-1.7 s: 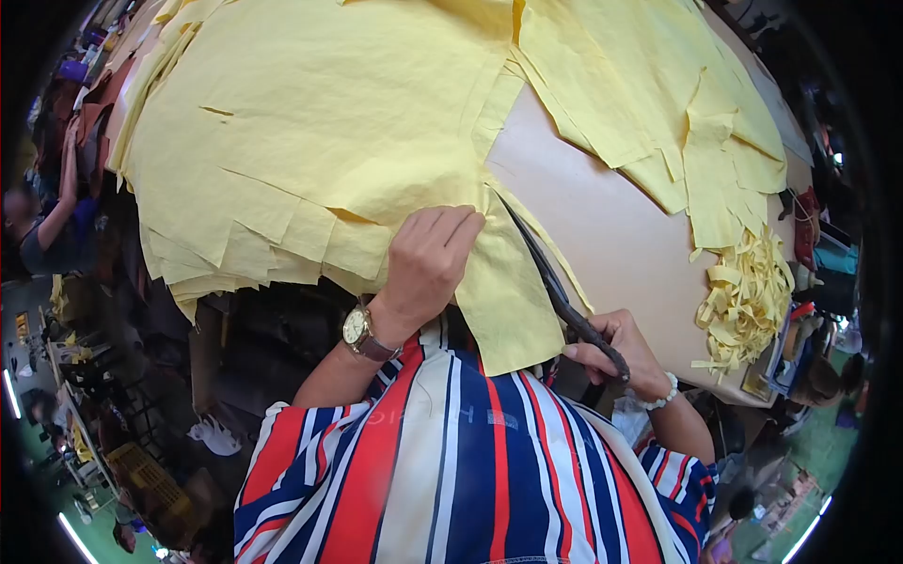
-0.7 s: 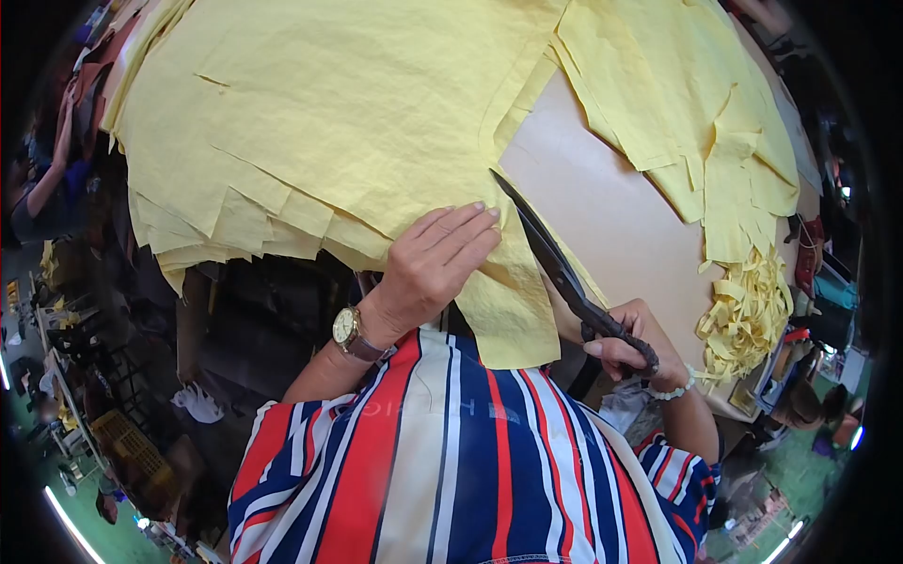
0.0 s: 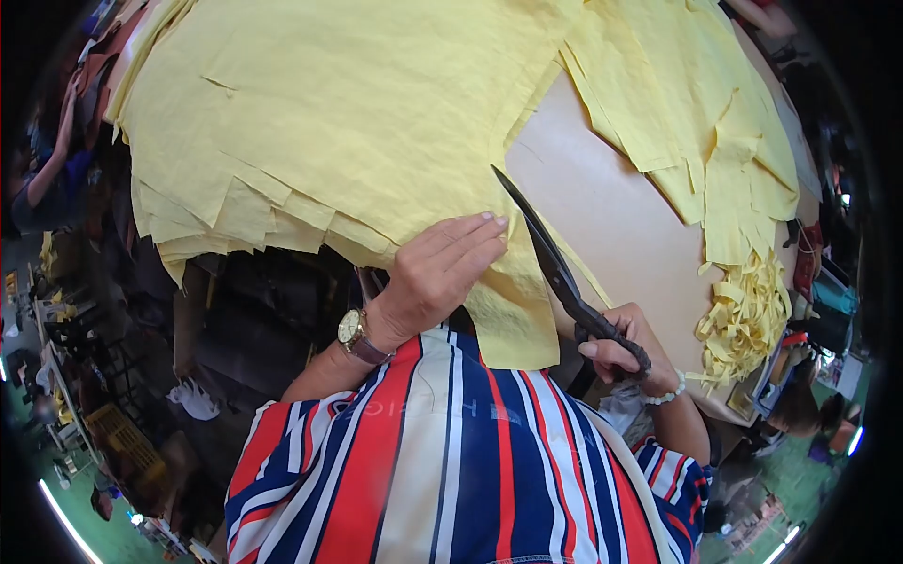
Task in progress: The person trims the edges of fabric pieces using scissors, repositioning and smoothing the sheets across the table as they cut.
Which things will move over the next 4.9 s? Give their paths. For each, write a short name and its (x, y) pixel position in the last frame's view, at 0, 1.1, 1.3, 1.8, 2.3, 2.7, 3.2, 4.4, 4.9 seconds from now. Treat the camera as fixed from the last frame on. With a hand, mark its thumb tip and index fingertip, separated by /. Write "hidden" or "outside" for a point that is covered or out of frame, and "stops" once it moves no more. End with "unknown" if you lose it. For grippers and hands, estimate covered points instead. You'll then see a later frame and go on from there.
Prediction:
large black scissors: (567, 290) (554, 313) (552, 313) (543, 331) (563, 306) (569, 280) (575, 255) (579, 273) (578, 273)
yellow fabric sheet: (402, 113) (390, 112) (395, 108) (400, 112) (435, 100) stops
bundle of yellow fabric pieces: (144, 49) (144, 49) (144, 49) (144, 49) (144, 49) (146, 27) outside (834, 146) (817, 161)
left hand: (483, 248)/(495, 237) (500, 274)/(506, 263) (508, 281)/(517, 269) (506, 288)/(514, 275) (411, 215)/(389, 142) (161, 35)/(132, 22) (132, 28)/(131, 25) unknown
right hand: (583, 350)/(591, 358) (557, 373)/(568, 384) (550, 367)/(558, 381) (536, 378)/(544, 393) (546, 370)/(549, 381) (553, 338)/(555, 350) (557, 328)/(558, 342) (562, 333)/(562, 351) (557, 334)/(556, 351)

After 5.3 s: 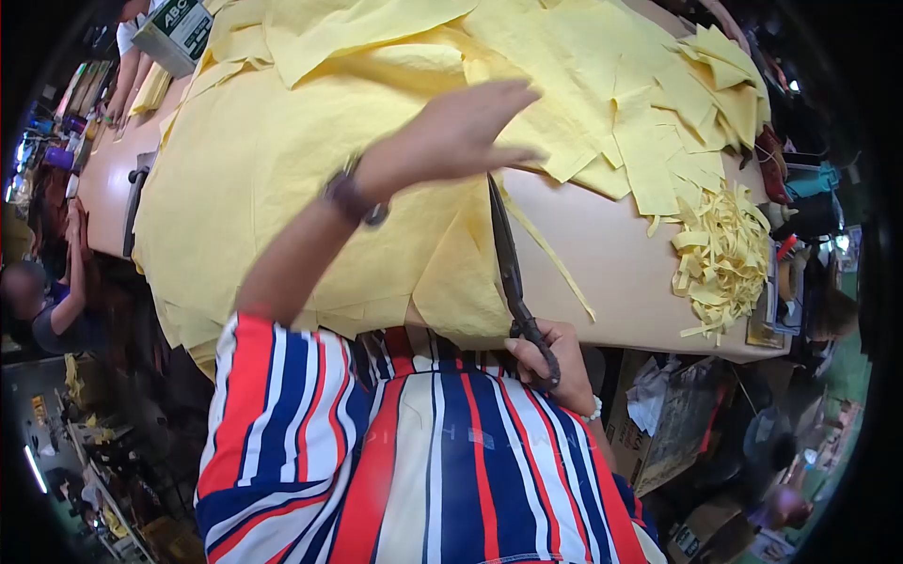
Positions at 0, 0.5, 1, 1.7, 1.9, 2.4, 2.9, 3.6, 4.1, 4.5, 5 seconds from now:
large black scissors: (514, 292) (534, 341) (536, 343) (535, 335) (534, 339) (535, 345) (527, 333) (522, 327) (512, 320) (510, 315) (504, 304)
yellow fabric sheet: (388, 240) (373, 222) (381, 219) (374, 222) (372, 225) (374, 228) (373, 227) (380, 221) (385, 204) (387, 197) (381, 194)
left hand: (536, 158)/(531, 91) (497, 324)/(477, 270) (499, 305)/(501, 284) (498, 304)/(494, 297) (495, 303)/(491, 298) (487, 300)/(486, 296) (487, 306)/(487, 298) (486, 311)/(482, 302) (485, 309)/(480, 304) (478, 307)/(478, 307) (478, 311)/(474, 308)
right hand: (509, 342)/(517, 354) (542, 396)/(550, 405) (546, 401)/(551, 408) (543, 390)/(555, 400) (539, 391)/(550, 401) (537, 396)/(552, 407) (531, 387)/(545, 396) (521, 380)/(530, 392) (506, 376)/(512, 386) (502, 372)/(507, 384) (496, 359)/(502, 375)

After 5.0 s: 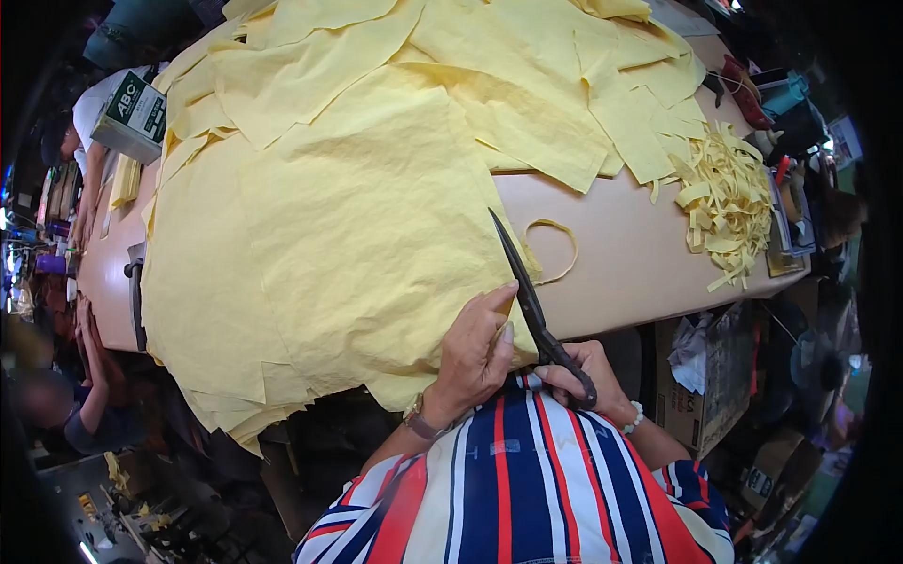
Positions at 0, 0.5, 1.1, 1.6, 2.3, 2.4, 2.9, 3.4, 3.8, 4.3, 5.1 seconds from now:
large black scissors: (532, 313) (530, 303) (527, 290) (526, 280) (512, 253) (511, 251) (506, 238) (499, 234) (501, 241) (563, 329) (556, 330)
yellow fabric sheet: (381, 237) (377, 243) (370, 243) (369, 247) (364, 241) (363, 239) (362, 237) (362, 236) (365, 239) (424, 312) (438, 327)
left hand: (508, 328)/(504, 326) (503, 333)/(503, 333) (500, 337)/(499, 338) (498, 347)/(498, 337) (493, 350)/(491, 348) (492, 349)/(490, 348) unknown
right hand: (538, 370)/(547, 383) (536, 360)/(544, 373) (535, 344)/(543, 357) (536, 336)/(544, 348) (524, 306)/(536, 324) (522, 306)/(536, 322) (516, 290)/(531, 311) (506, 286)/(519, 305) (513, 291)/(527, 308) (595, 383)/(607, 390) (581, 383)/(595, 393)

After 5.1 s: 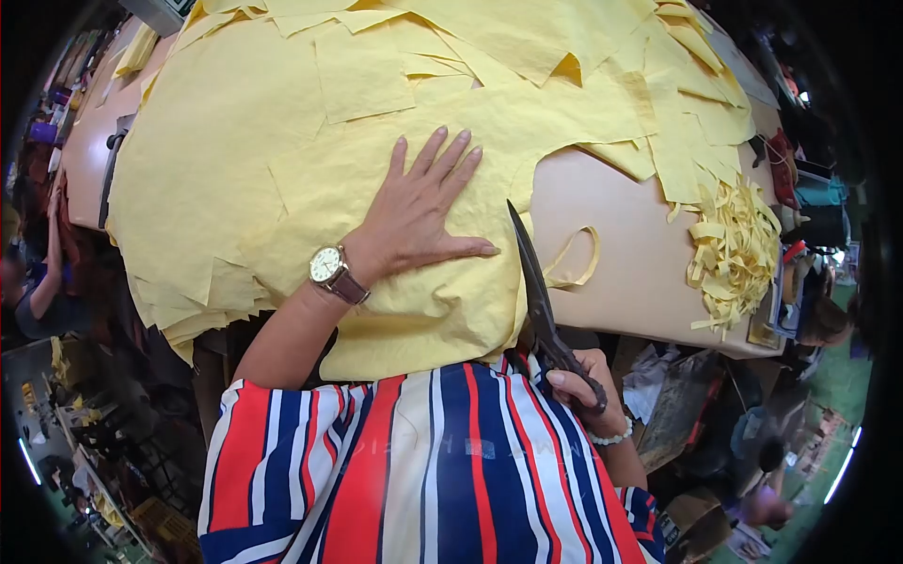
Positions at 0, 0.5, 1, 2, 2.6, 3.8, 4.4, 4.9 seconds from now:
large black scissors: (539, 310) (536, 310) (532, 301) (531, 316) (536, 319) (533, 323) (563, 346) (576, 343)
yellow fabric sheet: (416, 268) (415, 263) (416, 259) (440, 277) (453, 282) (476, 277) (495, 307) (521, 280)
left hand: (491, 249)/(476, 149) (495, 254)/(469, 153) (470, 217)/(471, 163) (484, 220)/(473, 192) (504, 232)/(491, 159) (498, 247)/(488, 189) (527, 288)/(548, 229) (549, 305)/(560, 245)
right hand: (550, 374)/(560, 389) (538, 379)/(546, 392) (534, 370)/(544, 385) (521, 373)/(531, 392) (537, 381)/(543, 400) (524, 383)/(530, 397) (557, 406)/(558, 422) (580, 410)/(576, 424)

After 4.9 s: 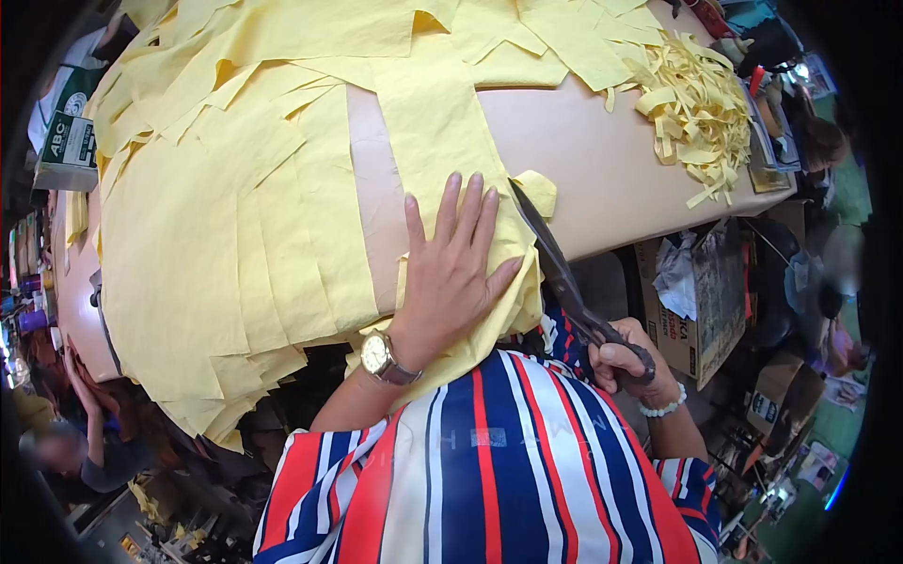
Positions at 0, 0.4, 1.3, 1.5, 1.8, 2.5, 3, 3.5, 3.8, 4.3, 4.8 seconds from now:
large black scissors: (562, 282) (557, 268) (547, 257) (547, 258) (546, 259) (548, 269) (548, 274) (537, 264) stops
yellow fabric sheet: (473, 247) (465, 235) (459, 231) (461, 232) (461, 232) (462, 234) (464, 236) (459, 230) (460, 229) (462, 226) (465, 217)
left hand: (514, 257)/(493, 193) (519, 279)/(499, 214) (516, 281)/(498, 217) (516, 281)/(499, 217) (515, 281)/(498, 217) (515, 282)/(498, 221) stops
right hand: (594, 351)/(600, 365) (604, 325)/(593, 343) (590, 315)/(580, 333) (588, 321)/(578, 337) (579, 319)/(576, 336) (559, 328)/(568, 341) (552, 337)/(565, 349) (538, 319)/(550, 334) (533, 316)/(540, 332) (525, 312)/(531, 330) (530, 323)/(542, 339)

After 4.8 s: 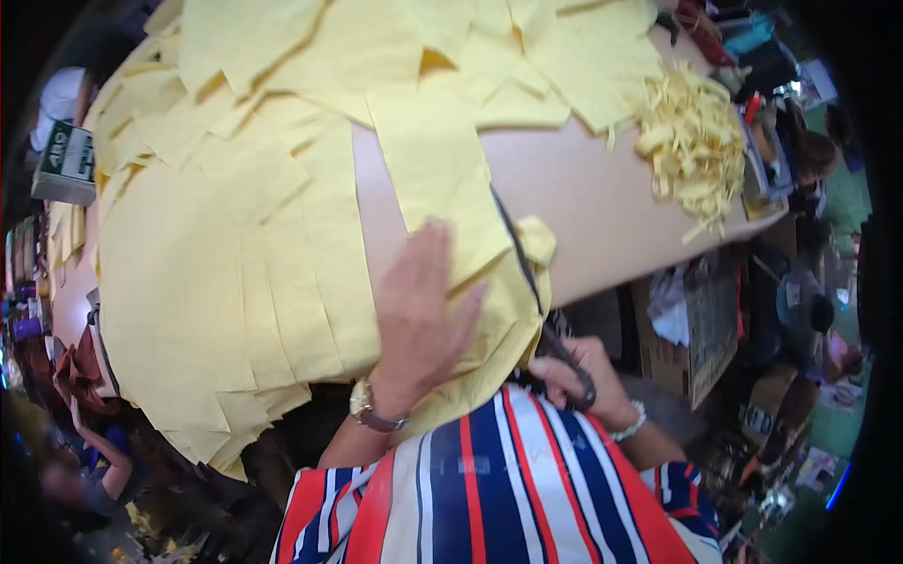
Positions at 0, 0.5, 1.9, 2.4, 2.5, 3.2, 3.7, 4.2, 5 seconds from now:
large black scissors: (540, 310) (499, 285) (444, 268) (456, 270) (450, 263) (433, 233) (438, 241) (439, 226) (441, 215)
yellow fabric sheet: (473, 268) (414, 279) (333, 273) (338, 285) (333, 279) (318, 267) (330, 269) (342, 271) (359, 271)
left hand: (483, 291)/(445, 229) (369, 170)/(369, 172) (277, 151)/(239, 91) (303, 169)/(235, 102) (307, 172)/(230, 101) (309, 173)/(222, 96) unknown
right hand: (532, 366)/(542, 381) (514, 350)/(533, 367) (479, 338)/(518, 347) (518, 370)/(508, 362) (508, 365)/(497, 353) (472, 342)/(473, 324) (465, 347)/(480, 339) (483, 341)/(471, 314) (474, 325)/(463, 297)

